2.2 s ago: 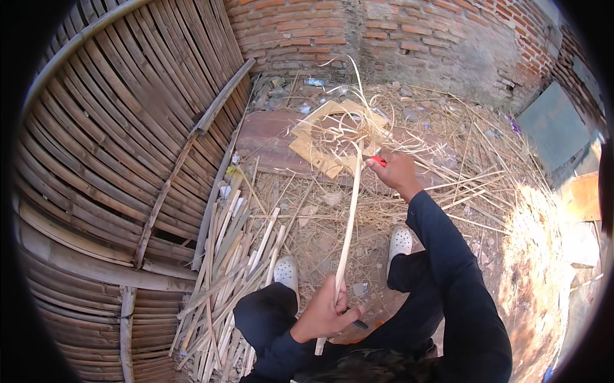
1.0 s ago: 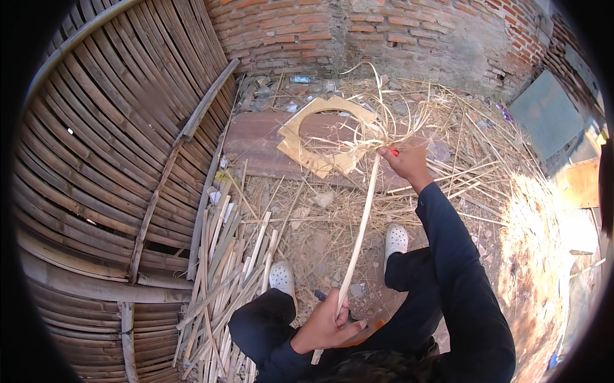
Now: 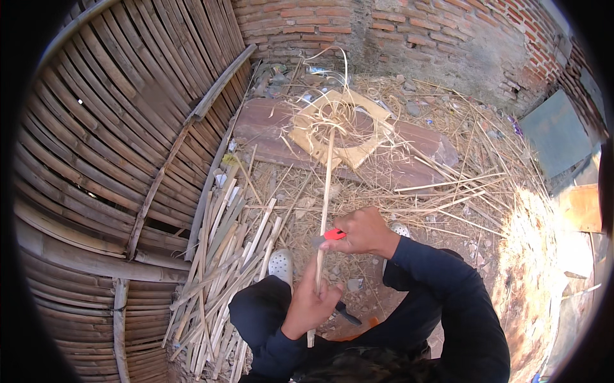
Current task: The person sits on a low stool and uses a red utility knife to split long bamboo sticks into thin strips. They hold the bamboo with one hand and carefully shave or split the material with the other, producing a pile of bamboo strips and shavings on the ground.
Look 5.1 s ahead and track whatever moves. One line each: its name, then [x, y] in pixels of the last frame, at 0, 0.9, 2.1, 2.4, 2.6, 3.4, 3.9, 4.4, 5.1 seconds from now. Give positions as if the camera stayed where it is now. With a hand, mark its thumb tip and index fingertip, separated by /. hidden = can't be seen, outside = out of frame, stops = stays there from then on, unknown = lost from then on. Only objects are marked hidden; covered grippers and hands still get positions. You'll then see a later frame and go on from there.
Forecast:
long pale bamboo strip: [323, 225] [349, 238] [323, 230] [317, 225] [329, 231] [354, 231] [322, 225] [326, 229] [339, 232]
red utility knife: [333, 236] [382, 151] [332, 242] [332, 225] [350, 189] [391, 149] [338, 224] [342, 207] [383, 160]
left hand: [340, 286]/[318, 251] [359, 304]/[336, 263] [326, 272]/[318, 249] [322, 269]/[312, 249] [329, 275]/[319, 255] [345, 278]/[343, 259] [326, 269]/[325, 249] [327, 274]/[324, 252] [335, 284]/[335, 260]
right hand: [324, 245]/[345, 227] [368, 149]/[387, 159] [321, 249]/[342, 233] [323, 233]/[348, 219] [336, 198]/[356, 192] [384, 144]/[392, 152] [328, 236]/[348, 224] [331, 213]/[353, 205] [366, 158]/[381, 172]

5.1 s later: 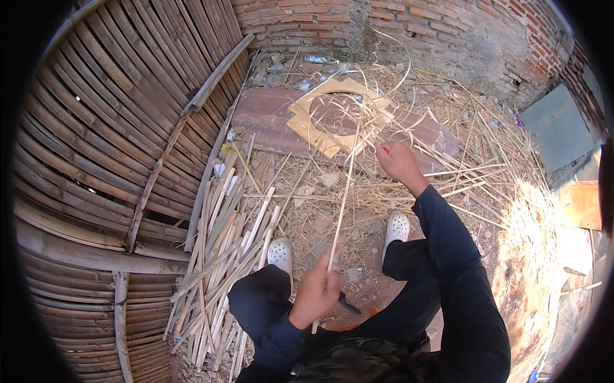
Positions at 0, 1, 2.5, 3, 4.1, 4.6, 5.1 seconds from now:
long pale bamboo strip: [340, 220] [331, 218] [328, 224] [338, 221] [349, 223] stops
red utility knife: [385, 148] [349, 190] [349, 205] [375, 159] [390, 153] [365, 176] [372, 165]
left hand: [335, 272]/[335, 248] [332, 263]/[333, 242] [326, 270]/[319, 244] [329, 272]/[325, 246] [341, 266]/[347, 243] [336, 270]/[335, 246] [340, 277]/[338, 250]
right hand: [368, 146]/[383, 160] [337, 207]/[363, 189] [336, 218]/[361, 205] [360, 166]/[382, 162] [387, 130]/[395, 164] [351, 189]/[375, 185] [357, 172]/[379, 169]

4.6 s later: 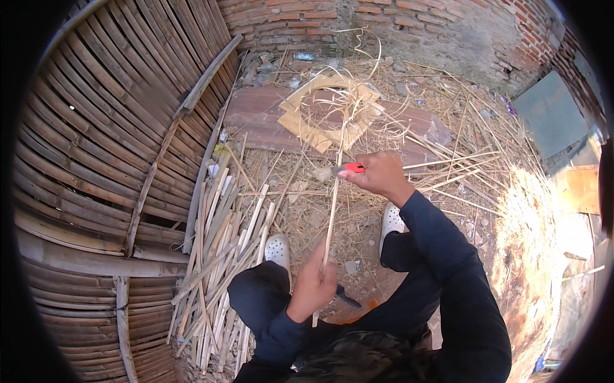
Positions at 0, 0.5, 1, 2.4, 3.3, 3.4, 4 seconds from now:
long pale bamboo strip: [332, 216] [336, 215] [336, 218] [341, 222] [331, 219] [331, 219] [341, 228]
red utility knife: [353, 168] [360, 157] [379, 139] [368, 146] [350, 161] [350, 161] [365, 143]
left hand: [329, 263]/[327, 239] [333, 269]/[330, 242] [334, 262]/[337, 241] [337, 276]/[337, 251] [328, 258]/[334, 269] [328, 258]/[334, 269] [337, 265]/[338, 277]
right hand: [340, 181]/[364, 176] [346, 164]/[368, 160] [364, 134]/[383, 154] [355, 149]/[375, 150] [334, 177]/[355, 176] [334, 176]/[355, 176] [347, 151]/[368, 158]

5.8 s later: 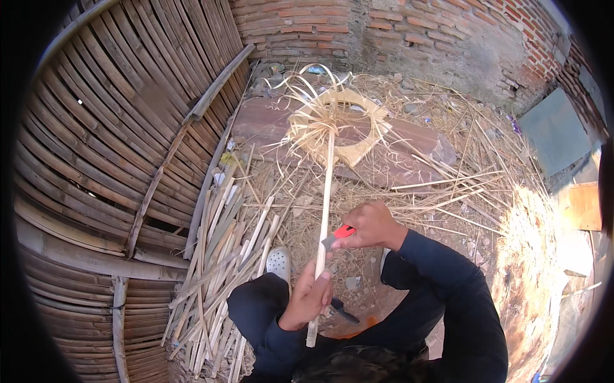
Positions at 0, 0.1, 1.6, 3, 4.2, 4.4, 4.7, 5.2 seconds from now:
long pale bamboo strip: [324, 228] [330, 233] [344, 236] [326, 241] [332, 235] [313, 234] [328, 235] [324, 238]
red utility knife: [343, 232] [346, 222] [370, 173] [347, 215] [376, 181] [357, 222] [347, 219] [344, 216]
left hand: [328, 270]/[331, 253] [332, 274]/[337, 257] [335, 284]/[352, 276] [327, 286]/[336, 274] [335, 283]/[341, 272] [325, 276]/[329, 265] [336, 284]/[338, 272] [331, 290]/[332, 279]
right hand: [336, 241]/[354, 227] [338, 227]/[357, 215] [361, 175]/[377, 173] [336, 233]/[354, 220] [368, 166]/[378, 191] [349, 237]/[367, 224] [337, 227]/[355, 212] [334, 224]/[354, 210]

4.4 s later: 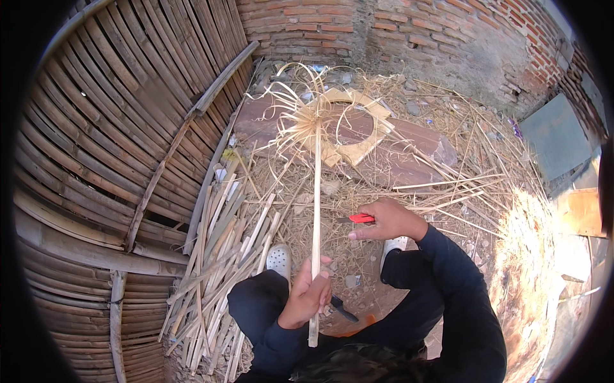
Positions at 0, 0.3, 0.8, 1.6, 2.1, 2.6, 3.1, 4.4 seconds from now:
long pale bamboo strip: [317, 230] [332, 231] [327, 234] [340, 242] [336, 232] [324, 234] [330, 236] [330, 230]
red utility knife: [361, 218] [350, 216] [348, 212] [366, 166] [370, 175] [344, 222] [346, 207] [341, 242]
left hand: [328, 272]/[332, 261] [339, 281]/[341, 268] [334, 287]/[335, 275] [343, 293]/[342, 284] [341, 280]/[342, 272] [333, 279]/[332, 272] [335, 288]/[334, 278] [337, 276]/[335, 269]
right hand: [352, 233]/[370, 221] [341, 223]/[359, 209] [338, 220]/[357, 207] [356, 173]/[369, 169] [361, 178]/[371, 182] [334, 235]/[357, 218] [335, 217]/[357, 209] [334, 248]/[354, 235]

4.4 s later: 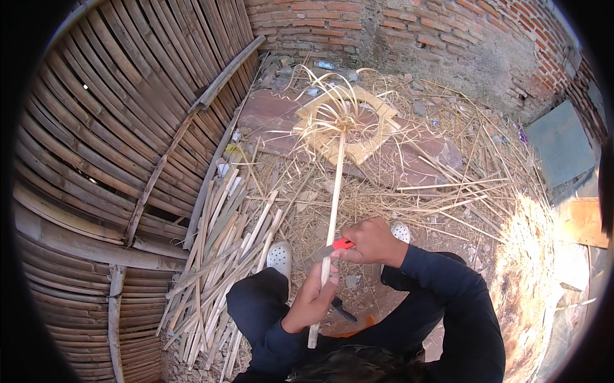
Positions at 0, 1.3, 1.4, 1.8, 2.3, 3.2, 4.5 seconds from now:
long pale bamboo strip: [331, 232] [339, 246] [330, 241] [344, 249] [344, 250] [333, 246] [323, 248]
red utility knife: [342, 244] [367, 172] [348, 205] [377, 165] [377, 170] [365, 180] [341, 214]
left hand: [337, 279]/[336, 271] [346, 299]/[339, 284] [343, 297]/[335, 282] [346, 310]/[341, 291] [345, 313]/[339, 294] [341, 286]/[337, 277] [343, 303]/[327, 284]
right hand: [334, 250]/[355, 237] [355, 181]/[369, 182] [340, 206]/[360, 203] [363, 166]/[377, 171] [361, 174]/[373, 176] [354, 184]/[369, 201] [332, 221]/[354, 213]

